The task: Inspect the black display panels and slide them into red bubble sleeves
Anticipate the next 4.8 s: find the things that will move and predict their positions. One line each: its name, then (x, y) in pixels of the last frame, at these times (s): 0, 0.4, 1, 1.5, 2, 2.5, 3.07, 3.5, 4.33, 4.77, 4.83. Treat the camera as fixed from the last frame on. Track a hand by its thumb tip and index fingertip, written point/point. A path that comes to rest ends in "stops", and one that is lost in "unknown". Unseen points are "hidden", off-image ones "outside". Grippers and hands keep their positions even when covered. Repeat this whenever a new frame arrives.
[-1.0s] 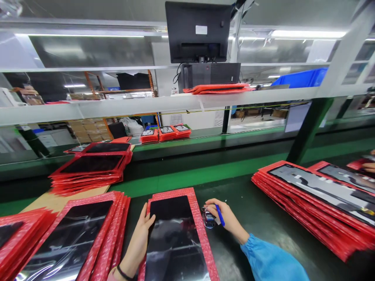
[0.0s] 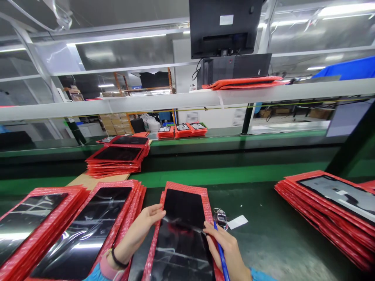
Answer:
blue pen: (221, 254) (223, 254) (234, 262) (218, 244) (213, 245) (223, 236) (262, 228) (263, 223) (252, 223) (254, 210) (253, 213)
black display panel: (182, 237) (167, 240) (77, 236) (83, 238) (97, 207) stops
red bubble sleeve: (183, 233) (169, 239) (81, 236) (87, 238) (99, 204) stops
black display panel: hidden hidden (181, 237) (181, 237) (181, 237) (183, 233) (183, 208) (178, 199) (176, 194) (192, 199) (192, 199)
left hand: (167, 212)/(165, 206) (161, 216)/(157, 201) (73, 206)/(72, 210) (118, 212)/(113, 198) (161, 229)/(161, 217) (179, 220)/(178, 209) (165, 187)/(160, 171) (159, 184)/(151, 166) (164, 191)/(163, 181) (178, 208)/(199, 202) (184, 217)/(202, 209)
right hand: (210, 235)/(203, 232) (211, 236)/(204, 232) (213, 235)/(202, 232) (195, 237)/(206, 249) (196, 237)/(204, 247) (203, 222)/(202, 235) (223, 195)/(212, 198) (219, 199)/(213, 192) (215, 196)/(212, 180) (231, 197)/(214, 183) (229, 200)/(213, 181)

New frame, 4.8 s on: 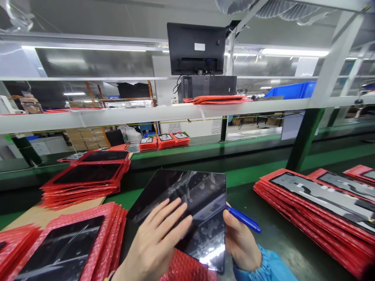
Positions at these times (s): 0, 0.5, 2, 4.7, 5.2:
blue pen: (243, 219) (240, 230) (227, 246) (256, 222) (248, 217)
black display panel: (185, 217) (187, 208) (152, 208) (192, 225) (194, 223)
left hand: (177, 239)/(197, 226) (187, 254)/(195, 265) (108, 202)/(110, 200) unknown
right hand: (221, 211)/(203, 192) (217, 222)/(204, 192) (190, 235)/(185, 212) (231, 208)/(239, 211) (220, 198)/(228, 194)

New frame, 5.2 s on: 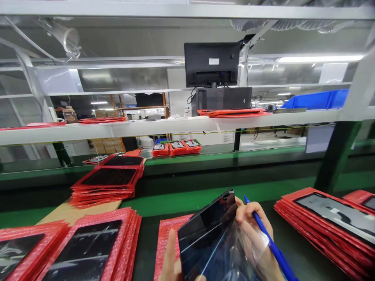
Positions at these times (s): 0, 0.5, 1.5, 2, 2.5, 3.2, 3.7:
blue pen: (272, 244) (268, 234) (255, 222) (246, 226) (245, 250) outside outside
black display panel: (212, 242) (209, 242) (208, 255) (197, 267) (188, 275) (189, 273) hidden
red bubble sleeve: (167, 238) (167, 238) (167, 238) (167, 238) (167, 238) (195, 267) hidden
right hand: (239, 218)/(247, 214) (235, 211)/(240, 212) (227, 210)/(232, 201) (228, 209)/(227, 201) (224, 237)/(222, 237) outside outside

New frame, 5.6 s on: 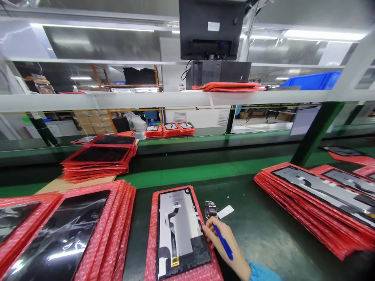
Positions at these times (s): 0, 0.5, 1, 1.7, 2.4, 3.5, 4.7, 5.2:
blue pen: (223, 242) (220, 234) (229, 238) (240, 222) (239, 194) (250, 200) (238, 205) (239, 208)
black display panel: (180, 231) (179, 230) (176, 219) (180, 190) (173, 162) (200, 159) (186, 152) (171, 181)
right hand: (201, 225)/(207, 234) (197, 233)/(208, 228) (202, 222)/(212, 218) (208, 205)/(220, 202) (213, 171)/(202, 169) (232, 188)/(220, 171) (202, 193)/(195, 190) (201, 194)/(197, 202)

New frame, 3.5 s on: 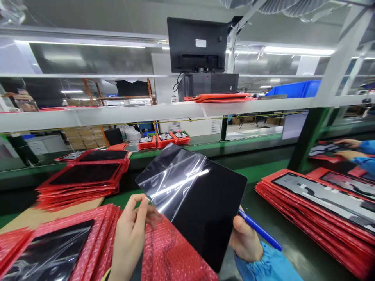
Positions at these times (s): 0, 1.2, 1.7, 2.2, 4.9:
blue pen: (260, 230) (247, 239) (247, 239) (227, 259) (249, 219)
black display panel: (196, 199) (153, 215) (156, 222) (163, 223) (195, 229)
right hand: (237, 216)/(220, 191) (201, 225)/(194, 220) (201, 224)/(197, 233) (185, 256)/(179, 221) (223, 197)/(229, 199)

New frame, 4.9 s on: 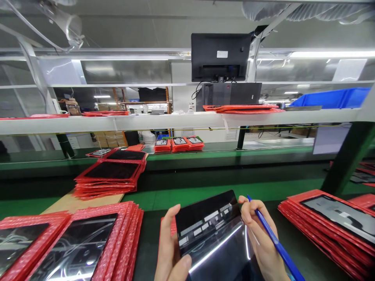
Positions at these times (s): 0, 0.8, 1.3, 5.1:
blue pen: (277, 242) (282, 228) (282, 226) outside
black display panel: (217, 242) (212, 248) (215, 254) outside
red bubble sleeve: (173, 228) (173, 228) (173, 228) outside
left hand: (183, 247)/(176, 203) (186, 239)/(175, 194) (182, 220)/(175, 192) (95, 244)/(89, 227)
right hand: (247, 213)/(252, 216) (246, 206)/(252, 202) (247, 210)/(254, 205) outside

